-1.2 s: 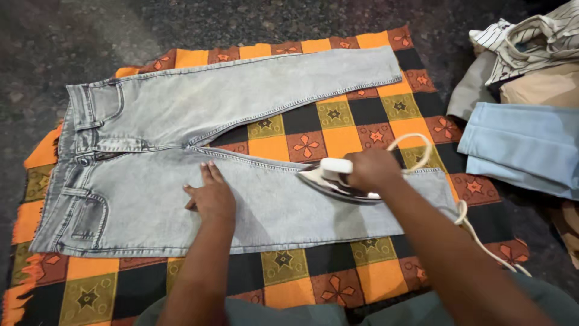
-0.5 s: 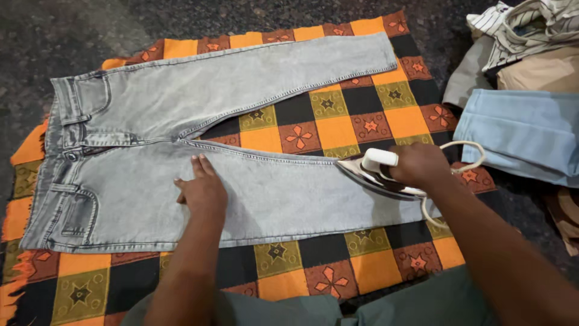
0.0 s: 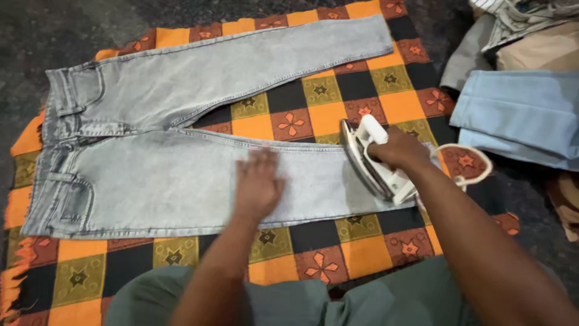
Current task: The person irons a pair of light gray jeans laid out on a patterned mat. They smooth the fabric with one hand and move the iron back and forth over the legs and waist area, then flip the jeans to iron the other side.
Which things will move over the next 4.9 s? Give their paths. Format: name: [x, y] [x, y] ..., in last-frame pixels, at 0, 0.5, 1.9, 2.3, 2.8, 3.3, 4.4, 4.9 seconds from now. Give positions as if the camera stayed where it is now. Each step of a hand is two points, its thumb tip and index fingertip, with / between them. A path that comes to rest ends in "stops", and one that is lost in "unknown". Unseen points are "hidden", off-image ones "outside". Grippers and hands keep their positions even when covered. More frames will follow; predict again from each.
white clothes iron: [375, 161] [365, 168] [397, 160] [404, 166] [442, 159] [455, 108] [429, 108] [429, 108]
left hand: [285, 179]/[273, 152] [314, 191]/[296, 156] [314, 186]/[297, 154] [314, 186]/[298, 154] [313, 187]/[297, 155] [313, 187]/[299, 155] [251, 221]/[254, 188] [64, 233]/[70, 201]
right hand: [371, 150]/[385, 142] [367, 153]/[367, 149] [402, 143]/[415, 136] [410, 149]/[423, 139] [449, 141]/[457, 132] [469, 106]/[481, 90] [439, 131]/[465, 136] [380, 204]/[367, 176]

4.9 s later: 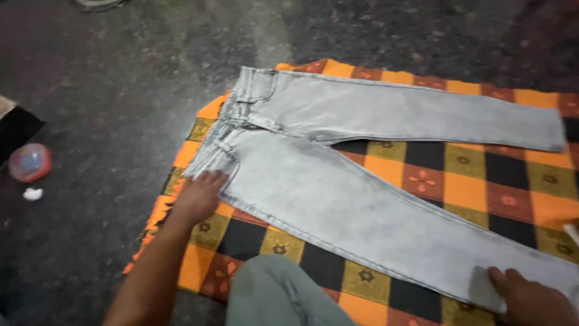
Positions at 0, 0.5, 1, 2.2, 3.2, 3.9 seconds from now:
light gray jeans: [312, 143] [302, 142] [309, 169] [281, 204] [315, 179] [319, 188]
left hand: [212, 196]/[224, 174] [206, 157]/[211, 153] [192, 186]/[207, 171] [205, 133]/[188, 126] [267, 89]/[259, 72] [337, 157]/[337, 136]
right hand: [505, 313]/[495, 272] [519, 279]/[516, 263] outside/[571, 267] [479, 154]/[479, 147] [502, 145]/[509, 139] [540, 140]/[549, 137]

